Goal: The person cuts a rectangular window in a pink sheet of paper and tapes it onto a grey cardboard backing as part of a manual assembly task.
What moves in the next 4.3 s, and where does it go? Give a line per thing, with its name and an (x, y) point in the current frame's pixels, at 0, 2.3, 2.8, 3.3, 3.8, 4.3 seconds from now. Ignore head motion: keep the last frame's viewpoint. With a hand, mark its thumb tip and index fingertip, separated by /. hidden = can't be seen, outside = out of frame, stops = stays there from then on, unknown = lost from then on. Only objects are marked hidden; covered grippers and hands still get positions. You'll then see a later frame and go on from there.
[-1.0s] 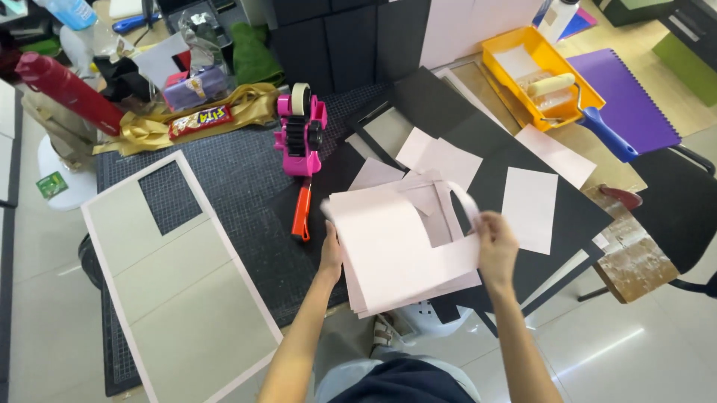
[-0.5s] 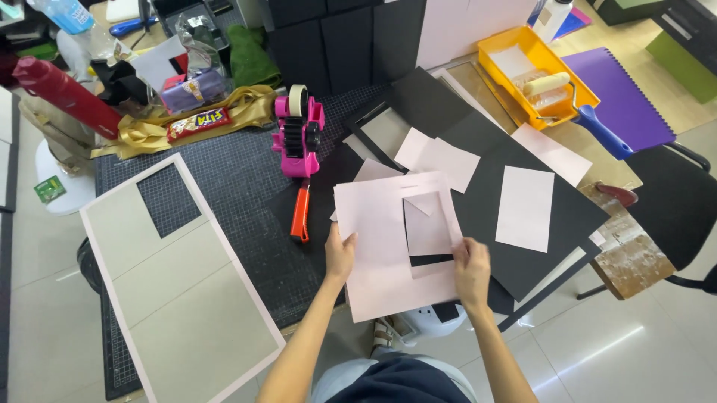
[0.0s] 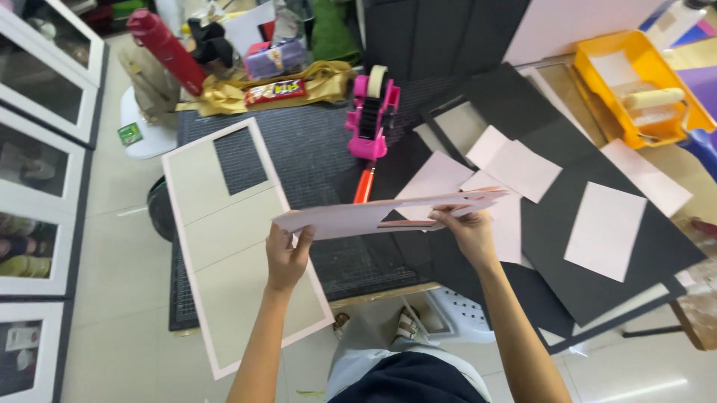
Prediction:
grey cardboard with pink border and window: (244, 244) (240, 245) (248, 226) (256, 208) stops
small pink paper rectangle: (605, 231) (605, 231) (605, 231) (605, 231) (550, 202) (561, 147)
bunch of small pink paper rectangles: (434, 181) (434, 181) (434, 181) (434, 181) (418, 195) (418, 166)
left hand: (315, 226)/(305, 214) (223, 350)/(230, 344) unknown
right hand: (430, 214)/(433, 214) (301, 276)/(309, 271) (338, 308)/(340, 309) (544, 254)/(581, 269) (539, 208)/(556, 210) (554, 146)/(566, 149)

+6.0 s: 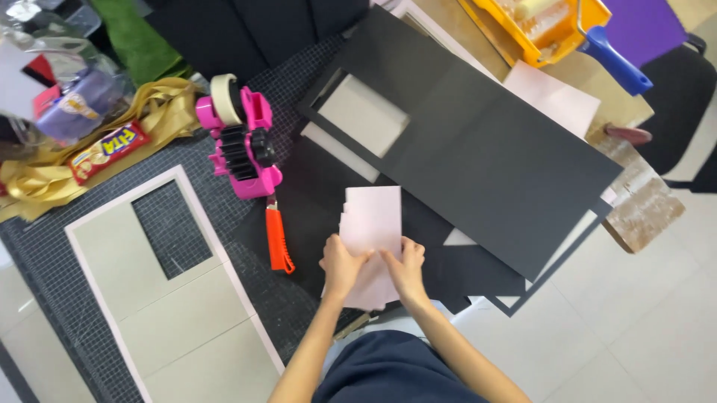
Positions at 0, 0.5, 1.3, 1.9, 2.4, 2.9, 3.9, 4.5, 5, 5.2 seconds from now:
bunch of small pink paper rectangles: (371, 246) (334, 249) (347, 259) (333, 262) (339, 246) (237, 265) (368, 234) (372, 240) (363, 237) (370, 238)
pink rectangular card: (551, 98) (551, 98) (551, 98) (551, 98) (551, 98) (551, 98) (549, 93) (614, 62) outside (685, 180)
black paper offcut: (476, 272) (476, 272) (470, 282) (491, 299) hidden hidden hidden hidden hidden hidden
left hand: (372, 256)/(344, 242) (336, 259)/(315, 238) (335, 256)/(332, 241) (322, 258)/(328, 244) (326, 245)/(324, 233) (245, 269)/(244, 237) (346, 227)/(344, 214) (357, 229)/(355, 210) (350, 234)/(349, 217) (354, 232)/(352, 218)
right hand: (382, 252)/(400, 241) (418, 267)/(427, 255) (497, 301)/(505, 310) (510, 312)/(527, 302) (393, 224)/(409, 178) (399, 300)/(392, 293) (565, 104)/(589, 108) (652, 72)/(666, 79) outside (702, 207)/outside

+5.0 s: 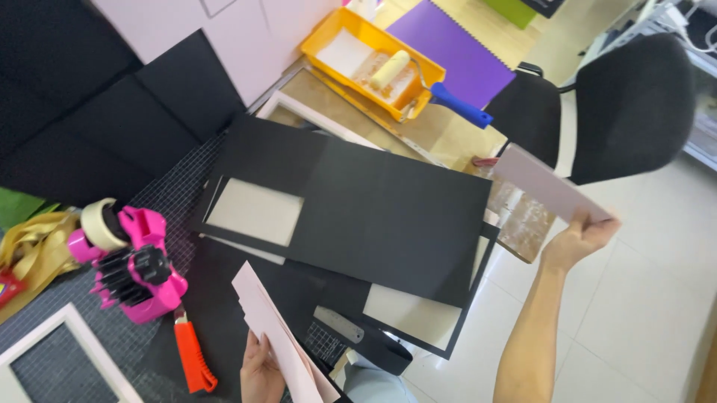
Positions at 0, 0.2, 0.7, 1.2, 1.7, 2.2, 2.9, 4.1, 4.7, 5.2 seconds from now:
bunch of small pink paper rectangles: (280, 334) (289, 330) (294, 326) (291, 341) (293, 345) (265, 383) (250, 375) (277, 363) (277, 355) (225, 368)
pink rectangular card: (552, 188) (536, 203) (517, 148) (453, 127) (462, 120) stops
large black board with window: (350, 207) (350, 207) (350, 207) (350, 207) (359, 221) (436, 188) (371, 208) (389, 205) stops
small black rectangular card: hidden hidden hidden hidden hidden (331, 272) (331, 272) (492, 143) (448, 136) (448, 136)
left hand: (264, 335)/(263, 315) (270, 330)/(269, 313) (276, 328)/(276, 313) (273, 349)/(266, 329) (271, 349)/(257, 340) (246, 394)/(237, 383) (229, 392)/(218, 380) (259, 377)/(244, 364) (259, 372)/(242, 359) (207, 395)/(190, 383)
right hand: (587, 208)/(596, 213) (559, 220)/(575, 223) (543, 163)/(562, 158) (484, 140)/(495, 138) (369, 182)/(378, 161) (478, 166)/(483, 142) (341, 311)/(343, 260) (521, 153)/(525, 142) (523, 117)/(526, 112) (341, 364)/(308, 316)

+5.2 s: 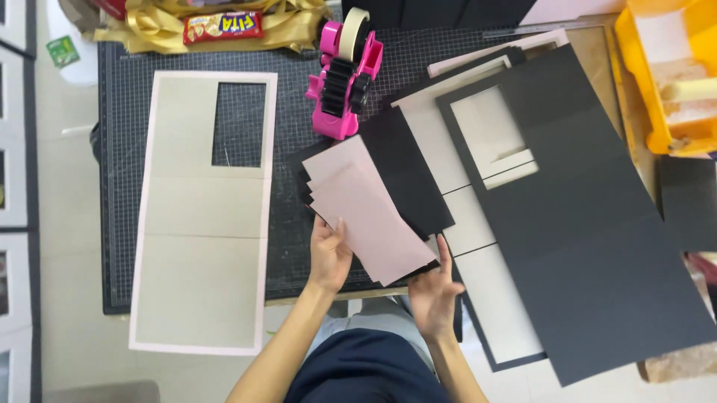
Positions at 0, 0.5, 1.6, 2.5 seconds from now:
bunch of small pink paper rectangles: (364, 210) (326, 268) (339, 263) (373, 257)
left hand: (342, 216)/(333, 197) (266, 242)/(260, 213) (302, 265)/(302, 252) (334, 251)/(333, 237)
right hand: (465, 290)/(442, 232) (359, 276)/(364, 271) (365, 267)/(372, 260) (419, 283)/(424, 284)

